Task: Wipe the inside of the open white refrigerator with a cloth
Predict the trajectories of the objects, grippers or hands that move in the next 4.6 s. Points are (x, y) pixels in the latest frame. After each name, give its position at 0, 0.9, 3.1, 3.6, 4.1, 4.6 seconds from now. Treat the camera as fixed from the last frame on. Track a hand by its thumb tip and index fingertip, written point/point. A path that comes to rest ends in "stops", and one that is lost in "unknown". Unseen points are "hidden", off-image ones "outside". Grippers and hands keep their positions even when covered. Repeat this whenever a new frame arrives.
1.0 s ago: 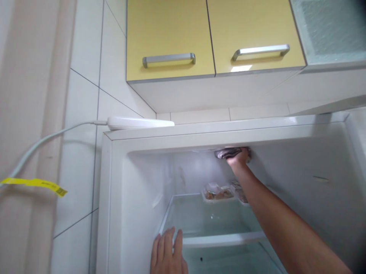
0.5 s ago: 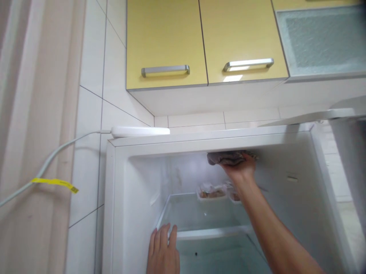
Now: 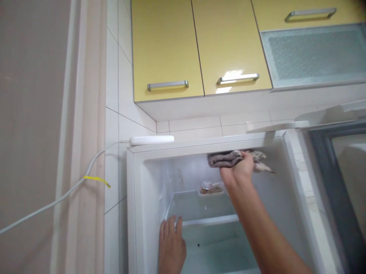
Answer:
gray-brown patterned cloth: (236, 158) (242, 159) (174, 172) (173, 166) (175, 162) (179, 159)
left hand: (177, 236)/(181, 219) (177, 235)/(182, 219) (175, 185)/(176, 180) (167, 163)/(173, 153) (166, 156)/(170, 145) (173, 156)/(176, 149)
right hand: (239, 149)/(238, 149) (251, 154)/(251, 149) (180, 157)/(176, 160) (224, 189)/(220, 181) (245, 222)/(239, 212) (247, 224)/(240, 213)

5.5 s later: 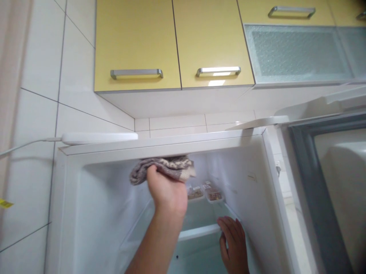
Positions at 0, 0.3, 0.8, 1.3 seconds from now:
gray-brown patterned cloth: (164, 167) (219, 161) (198, 160) (185, 159)
left hand: (157, 159)/(159, 147) (207, 152)/(212, 143) unknown

